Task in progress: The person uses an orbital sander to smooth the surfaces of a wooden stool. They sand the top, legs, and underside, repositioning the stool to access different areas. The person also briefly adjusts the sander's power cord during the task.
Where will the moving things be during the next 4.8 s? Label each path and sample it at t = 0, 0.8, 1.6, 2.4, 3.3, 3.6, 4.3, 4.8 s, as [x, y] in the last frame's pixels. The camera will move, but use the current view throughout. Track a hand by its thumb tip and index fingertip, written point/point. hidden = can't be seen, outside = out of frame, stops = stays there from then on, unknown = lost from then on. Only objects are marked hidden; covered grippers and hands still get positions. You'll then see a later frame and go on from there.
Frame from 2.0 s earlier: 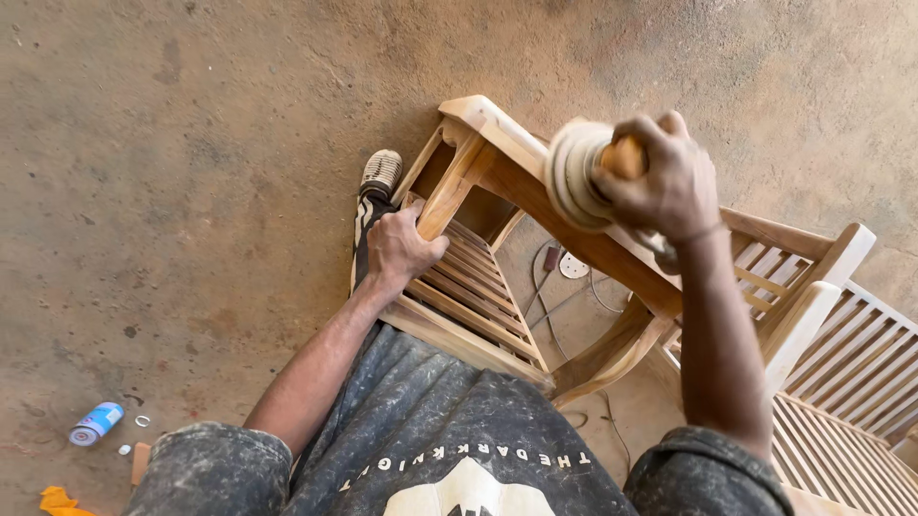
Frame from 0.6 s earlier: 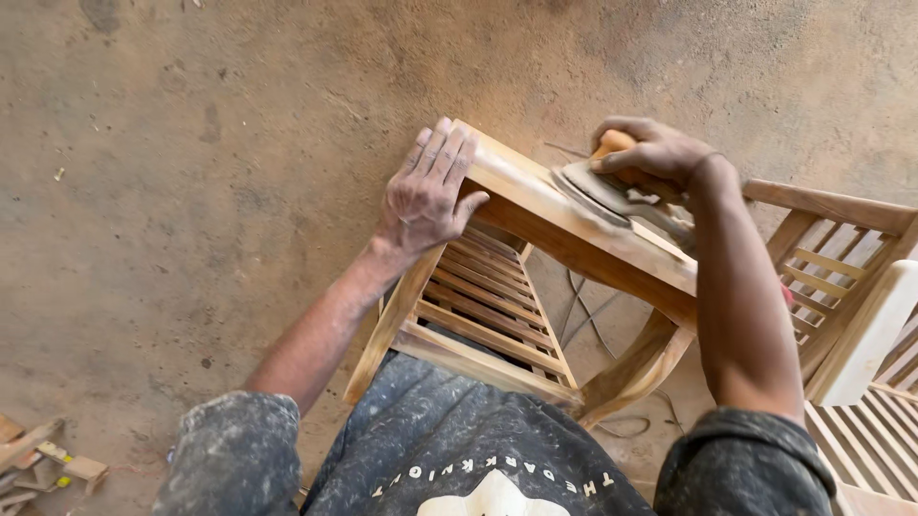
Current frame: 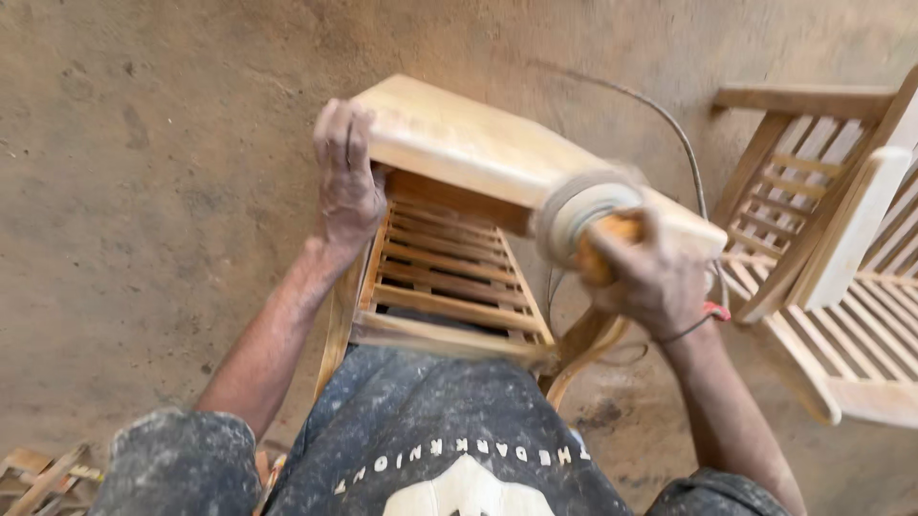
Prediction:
wooden stool with slatted shelf: [480, 229] [490, 239] [493, 233] [483, 240] [483, 238] [458, 247] [417, 244] [422, 217]
orange orbital sander: [600, 232] [616, 196] [642, 167] [685, 202] [697, 239] [537, 151] [346, 67] [422, 14]
grey sander cord with red tape: [691, 165] [581, 103] [562, 98] [854, 294] [632, 387] [584, 348] [433, 245] [619, 124]
left hand: [402, 158]/[367, 112] [378, 133]/[355, 98] [350, 136]/[346, 107] [333, 135]/[328, 95] [368, 130]/[336, 92] [366, 138]/[342, 98] [376, 209]/[378, 188] [402, 200]/[394, 177]
right hand: [577, 250]/[588, 222] [617, 202]/[621, 163] [611, 163]/[612, 147] [679, 192]/[686, 162] [684, 233]/[737, 215] [533, 157]/[568, 122] [328, 33]/outside outside

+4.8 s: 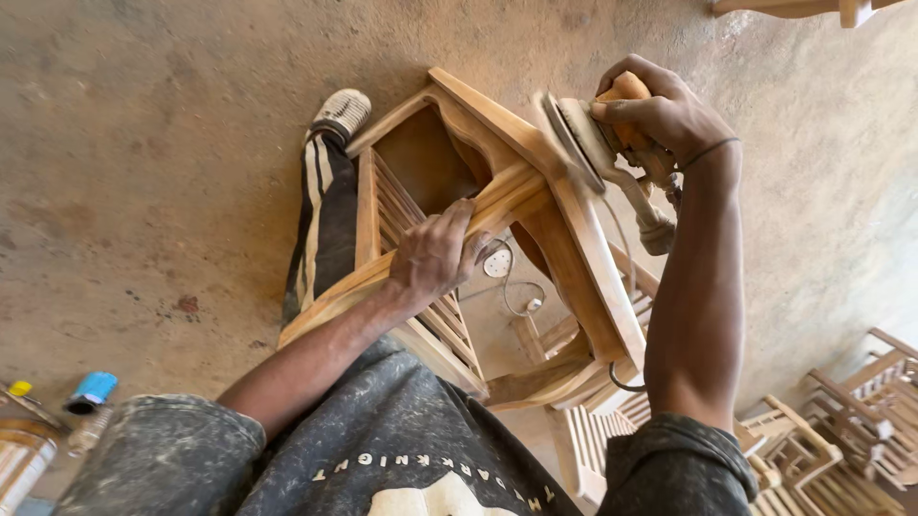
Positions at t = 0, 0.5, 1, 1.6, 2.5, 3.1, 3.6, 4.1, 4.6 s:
wooden stool with slatted shelf: [480, 251] [474, 245] [473, 266] [455, 264] [424, 245] [424, 258] [420, 247] [435, 246] [452, 269]
orange orbital sander: [602, 136] [626, 174] [609, 272] [599, 291] [603, 358] [525, 353] [493, 386] [569, 401] [601, 311]
grey sander cord with red tape: [628, 272] [669, 320] [470, 306] [470, 306] [454, 385] [401, 351] [358, 361] [442, 405] [483, 326]
left hand: [484, 233]/[468, 201] [491, 226]/[472, 197] [466, 235]/[458, 182] [427, 229]/[433, 174] [517, 239]/[541, 188] [556, 338]/[588, 315] [518, 299]/[574, 278] [467, 205]/[523, 161] [507, 199]/[531, 144]
right hand: [600, 116]/[604, 93] [637, 164]/[634, 134] [605, 272]/[637, 254] [585, 288]/[623, 279] [611, 358]/[630, 361] [534, 352]/[547, 349] [494, 391]/[506, 394] [566, 403]/[585, 409] [611, 309]/[632, 296]

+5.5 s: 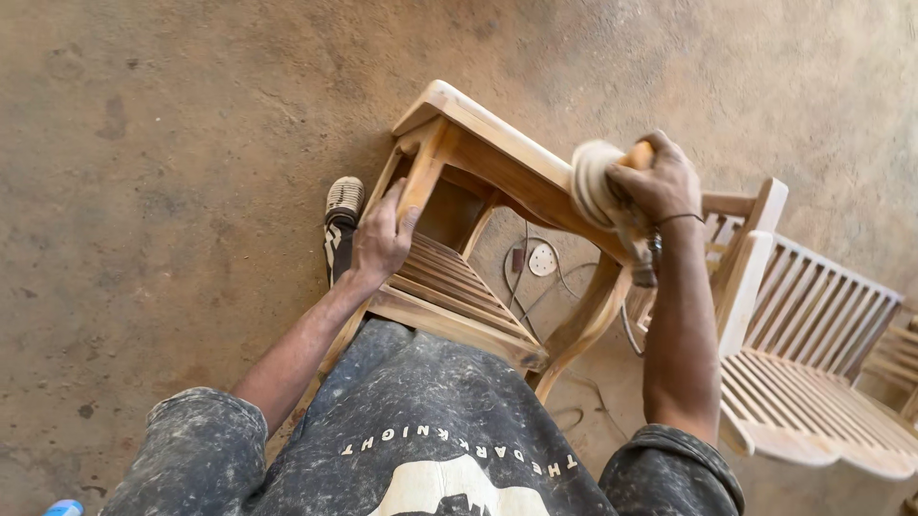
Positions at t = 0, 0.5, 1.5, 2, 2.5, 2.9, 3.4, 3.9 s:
wooden stool with slatted shelf: [480, 244] [478, 246] [452, 237] [443, 225] stops
orange orbital sander: [612, 181] [500, 103] outside outside outside outside outside outside
grey sander cord with red tape: [631, 337] [525, 286] [478, 441] [493, 481] outside outside outside outside
left hand: [415, 203]/[398, 176] [409, 204]/[393, 179] [586, 266]/[602, 205] [491, 452]/[500, 450] [554, 493]/[533, 467] [517, 483]/[524, 462] outside outside
right hand: [610, 172]/[634, 146] [505, 85]/[524, 36] outside outside unknown

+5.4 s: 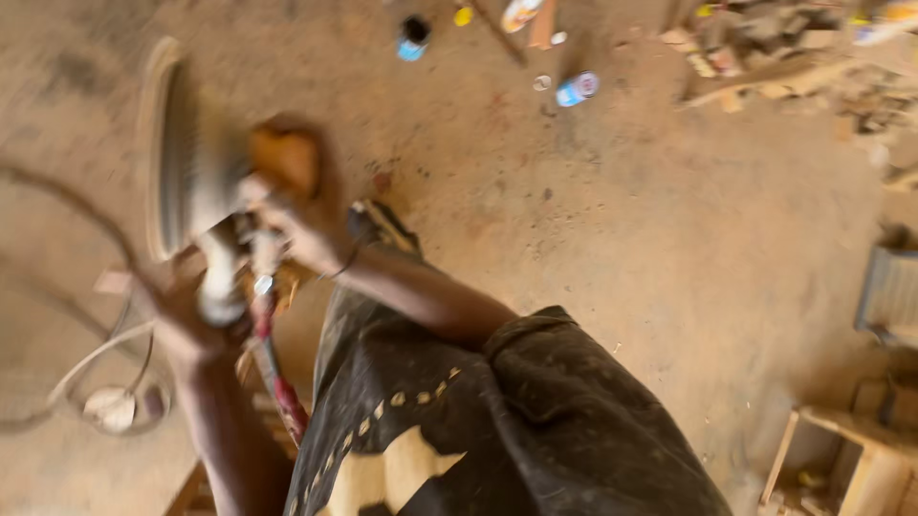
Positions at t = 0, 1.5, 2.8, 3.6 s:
orange orbital sander: [222, 158] [226, 68] [137, 50] outside
grey sander cord with red tape: [280, 387] [371, 348] [371, 302] [275, 266]
left hand: [122, 289]/[175, 243] [285, 283]/[270, 286] [273, 236]/[262, 227] [181, 277]/[110, 287]
right hand: [258, 187]/[276, 136] [238, 43]/[214, 30] [136, 20]/[109, 10] outside

